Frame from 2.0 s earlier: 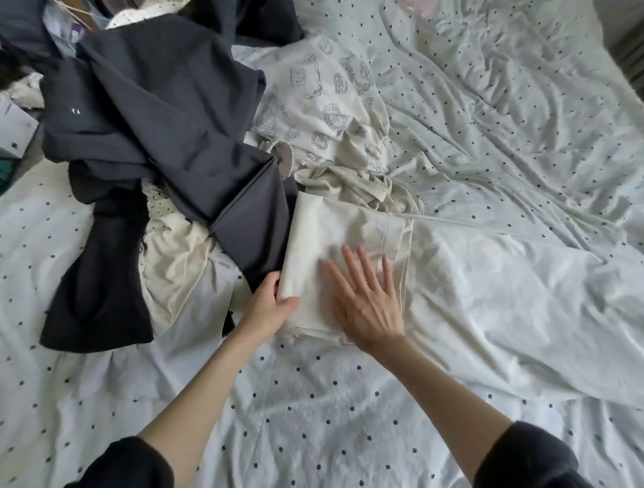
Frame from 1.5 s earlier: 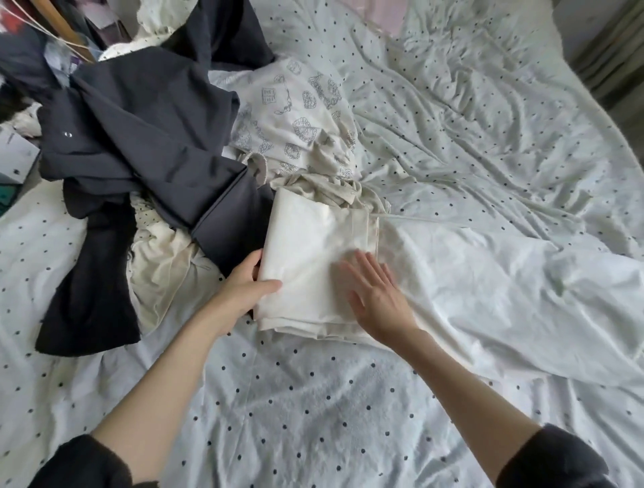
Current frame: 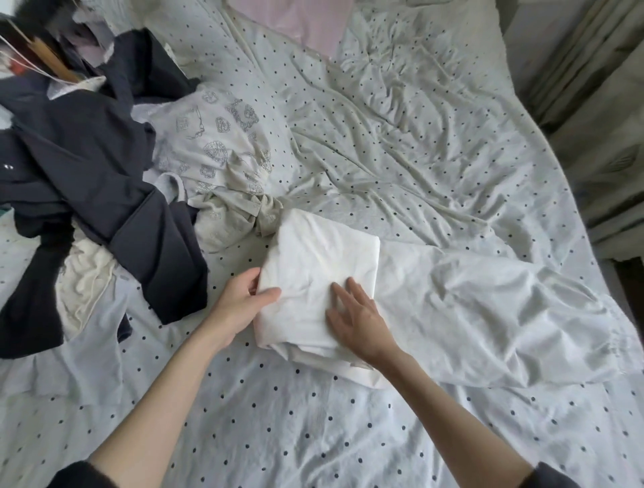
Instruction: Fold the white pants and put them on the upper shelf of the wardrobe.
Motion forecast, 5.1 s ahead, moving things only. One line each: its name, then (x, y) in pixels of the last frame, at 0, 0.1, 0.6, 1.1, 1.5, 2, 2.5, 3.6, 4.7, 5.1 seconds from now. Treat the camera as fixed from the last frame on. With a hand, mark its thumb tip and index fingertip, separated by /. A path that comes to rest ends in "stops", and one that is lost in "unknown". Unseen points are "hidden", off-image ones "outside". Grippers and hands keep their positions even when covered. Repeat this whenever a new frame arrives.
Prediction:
white pants: (413, 307) (405, 303) (428, 309) (426, 310) (367, 287) (436, 338) (413, 334) (413, 333) outside hidden
left hand: (279, 290)/(282, 277) (277, 272)/(282, 257) (429, 306)/(415, 265) (348, 307)/(345, 297) (329, 252)/(328, 234) (440, 321)/(440, 292) (403, 329)/(410, 300) (378, 305)/(376, 303) outside unknown
right hand: (329, 308)/(335, 278) (315, 301)/(321, 270) (480, 268)/(457, 261) (403, 327)/(405, 300) (337, 296)/(339, 271) (502, 319)/(493, 310) (430, 315)/(437, 290) (476, 333)/(486, 343) outside unknown

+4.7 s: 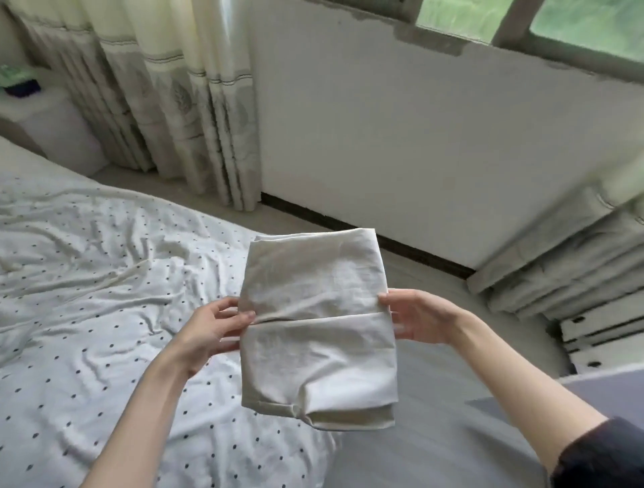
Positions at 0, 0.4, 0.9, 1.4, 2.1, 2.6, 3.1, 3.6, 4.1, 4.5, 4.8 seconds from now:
white pants: (318, 327) outside outside hidden hidden hidden hidden hidden hidden hidden hidden
left hand: (254, 316)/(255, 309) (564, 374)/(563, 364) outside unknown
right hand: (379, 302)/(362, 300) outside unknown

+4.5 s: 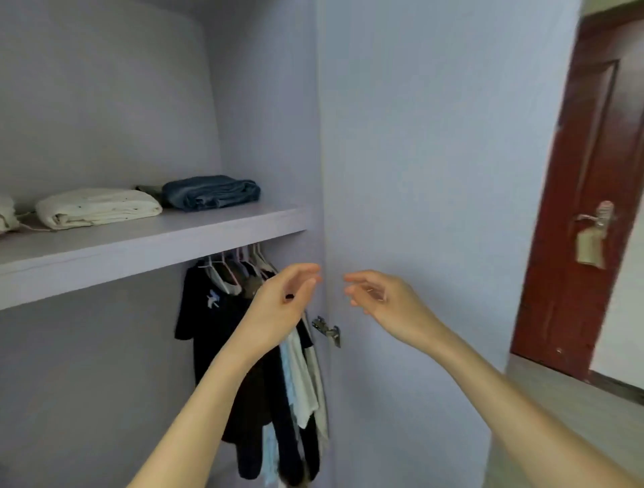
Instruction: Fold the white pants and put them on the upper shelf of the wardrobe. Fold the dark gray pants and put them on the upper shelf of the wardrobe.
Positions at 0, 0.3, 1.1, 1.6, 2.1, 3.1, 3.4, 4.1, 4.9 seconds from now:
left hand: (316, 278)/(327, 268) outside unknown
right hand: (348, 290)/(339, 281) outside unknown

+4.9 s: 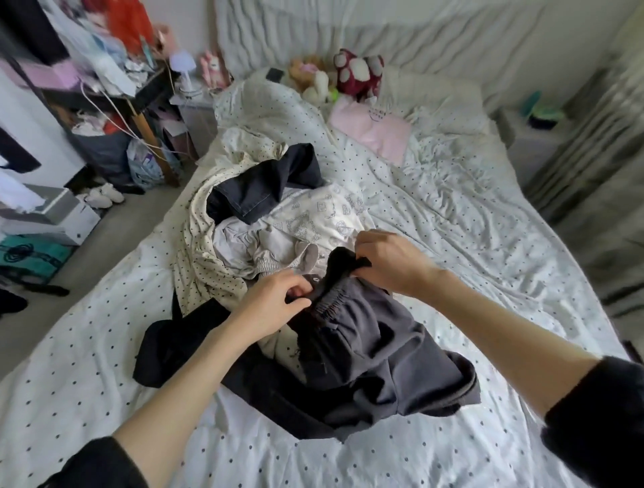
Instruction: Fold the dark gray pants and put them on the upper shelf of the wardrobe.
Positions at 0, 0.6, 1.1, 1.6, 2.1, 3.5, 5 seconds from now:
dark gray pants: (352, 362) (415, 396) (518, 416) (482, 443) (470, 439) (470, 300) (456, 330)
left hand: (311, 299)/(311, 288) (396, 362)/(417, 316) (528, 370)/(500, 328) (502, 407)/(489, 382) (488, 385)/(483, 389) (539, 343)/(542, 339) (285, 407)/(306, 400)
right hand: (361, 272)/(368, 267) (537, 329)/(543, 325) outside outside/(639, 428) (519, 392)/(496, 354) outside (383, 392)/(380, 345)

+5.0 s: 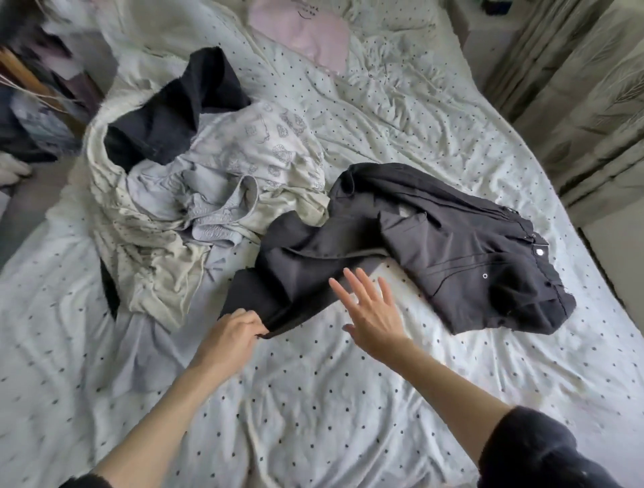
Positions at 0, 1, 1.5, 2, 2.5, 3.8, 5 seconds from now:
dark gray pants: (413, 241) (370, 259) (381, 273) (380, 263) (376, 265) (376, 265) (457, 306)
left hand: (241, 355)/(260, 344) (201, 311)/(225, 274) (254, 359)/(252, 349) (198, 270)/(200, 268) (312, 360)/(336, 321) (492, 417)/(487, 396) (321, 287)/(314, 278)
right hand: (341, 319)/(332, 272) (292, 326)/(297, 296) (310, 325)/(312, 321) (330, 330)/(331, 301) (405, 360)/(410, 321) (603, 470)/(566, 416) (426, 220)/(421, 219)

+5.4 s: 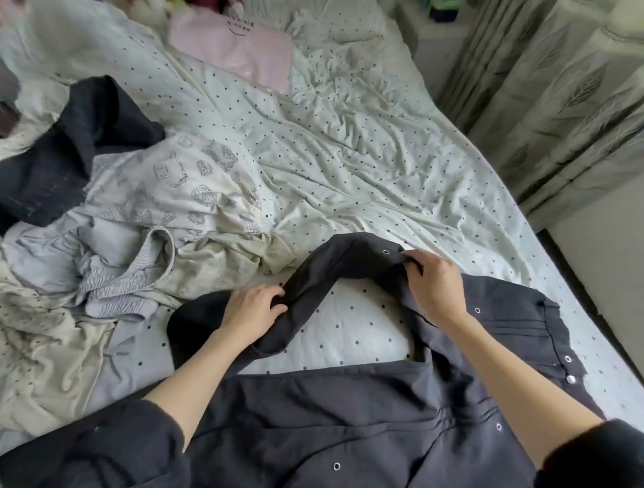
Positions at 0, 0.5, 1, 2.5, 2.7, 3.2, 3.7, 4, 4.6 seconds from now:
dark gray pants: (423, 372) (441, 323) (410, 322) (268, 313) (268, 313) (282, 330) (350, 373) (350, 373) (381, 366)
left hand: (285, 298)/(281, 286) (290, 170)/(272, 163) (208, 239)/(210, 224) (41, 348)/(48, 339) (94, 371)/(91, 361) (7, 387)/(16, 374) (197, 475)/(199, 426) outside/(331, 463) (339, 465)/(350, 451)
right hand: (414, 262)/(399, 252) (439, 226)/(430, 226) (390, 245)/(386, 237) (171, 339)/(161, 297) (198, 402)/(192, 367) (188, 364)/(183, 354) (273, 438)/(263, 416) (393, 474)/(387, 430) (562, 473)/(556, 459)

